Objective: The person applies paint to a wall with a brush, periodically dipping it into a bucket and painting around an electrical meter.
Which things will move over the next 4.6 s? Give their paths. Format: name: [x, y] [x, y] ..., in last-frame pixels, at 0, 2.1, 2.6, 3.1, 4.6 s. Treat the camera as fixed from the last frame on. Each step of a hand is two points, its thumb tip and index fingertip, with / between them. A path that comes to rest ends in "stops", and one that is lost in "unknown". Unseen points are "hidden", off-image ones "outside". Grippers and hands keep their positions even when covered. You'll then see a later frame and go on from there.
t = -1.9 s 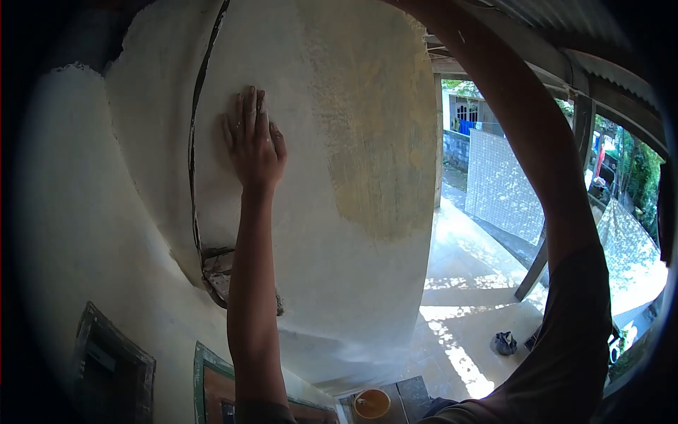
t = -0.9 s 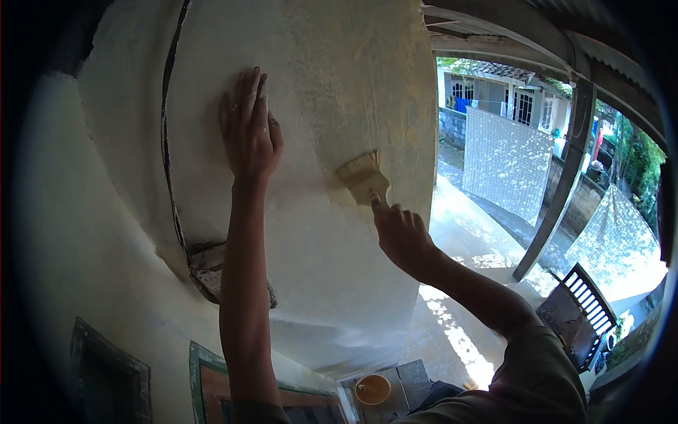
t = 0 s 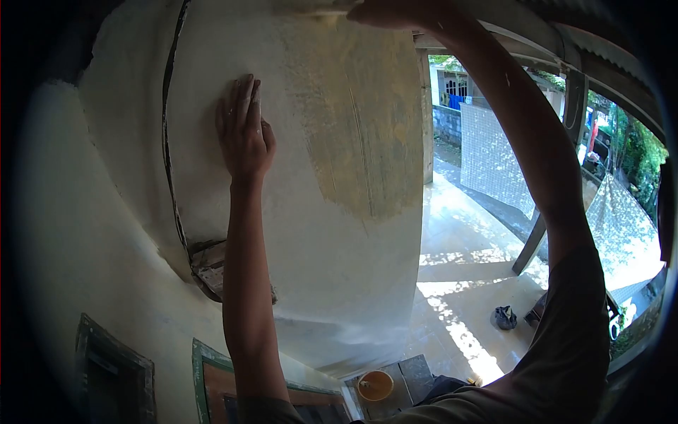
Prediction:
wide flat paintbrush: [331, 7] hidden [317, 72] [365, 259] [303, 0]

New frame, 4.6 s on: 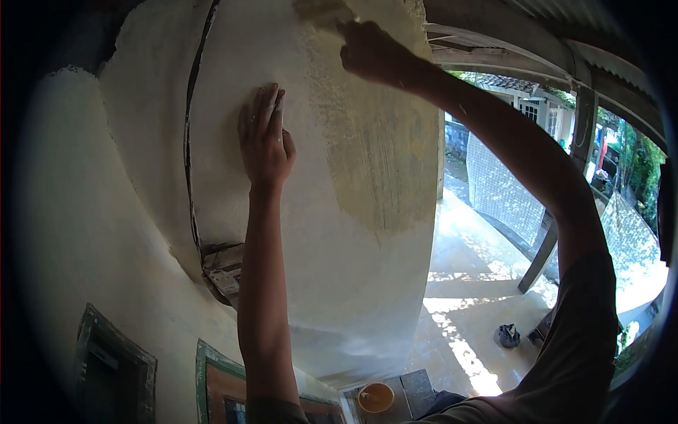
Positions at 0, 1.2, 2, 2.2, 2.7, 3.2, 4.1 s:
wide flat paintbrush: [331, 14] [334, 19] [352, 37] [353, 38] [354, 52] [372, 149] hidden
right hand: [343, 47]/[340, 31] [377, 32]/[362, 19] [383, 44]/[371, 21] [383, 42]/[373, 25] [390, 59]/[395, 53] [407, 166]/[394, 144] outside

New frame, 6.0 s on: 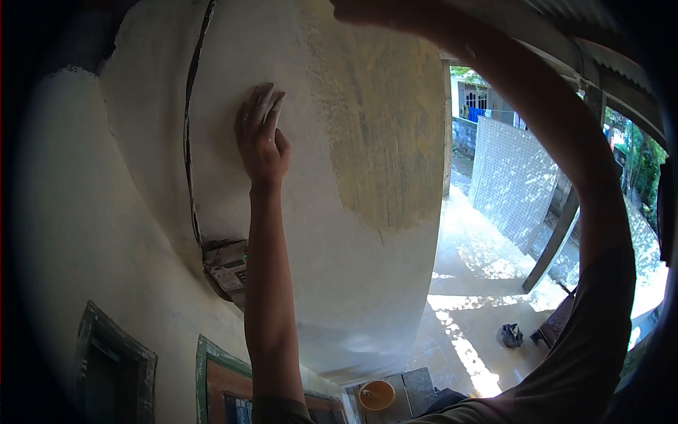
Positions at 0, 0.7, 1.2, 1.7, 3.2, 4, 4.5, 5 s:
wide flat paintbrush: hidden [371, 254] [360, 142] [341, 10] [364, 6] [404, 109] [387, 156] [373, 194]
right hand: [337, 7]/outside [395, 258]/[385, 256] unknown

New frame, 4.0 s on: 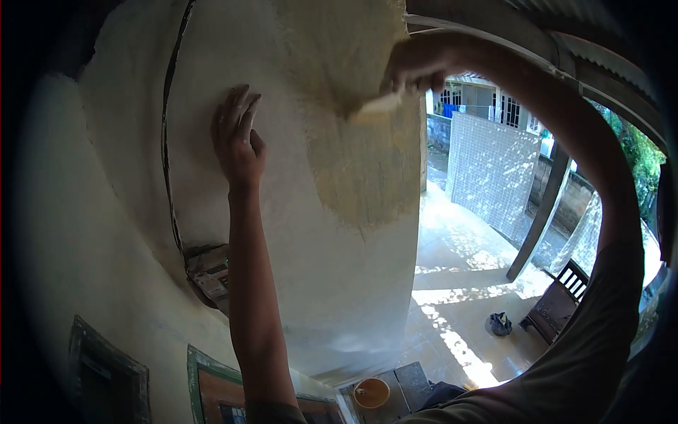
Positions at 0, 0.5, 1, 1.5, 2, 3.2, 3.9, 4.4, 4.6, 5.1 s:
wide flat paintbrush: [379, 104] [364, 151] [351, 190] [341, 221] [337, 189] [388, 353] [372, 374] [381, 387] [382, 389] [375, 383]

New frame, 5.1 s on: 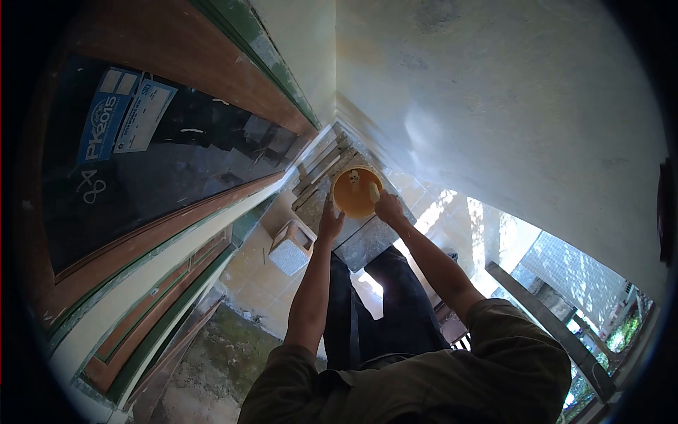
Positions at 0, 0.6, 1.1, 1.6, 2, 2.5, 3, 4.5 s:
wide flat paintbrush: [375, 194] [369, 187] [369, 188] [375, 194] [373, 209] [377, 206] stops
right hand: [376, 202]/[380, 198] [370, 185]/[375, 189] [369, 185]/[374, 190] [381, 201]/[386, 198] [386, 229]/[387, 223] [386, 228]/[389, 222] stops

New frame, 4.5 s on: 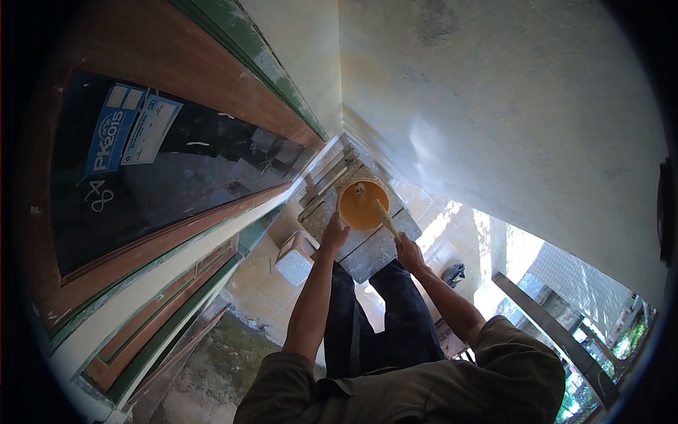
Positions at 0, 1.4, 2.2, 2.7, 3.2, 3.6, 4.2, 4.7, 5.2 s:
wide flat paintbrush: [387, 219] [401, 221] hidden hidden hidden hidden hidden hidden hidden
left hand: [349, 226]/[336, 211] [387, 262]/[386, 245] unknown
right hand: [395, 240]/[398, 235] [420, 247]/[405, 259] unknown

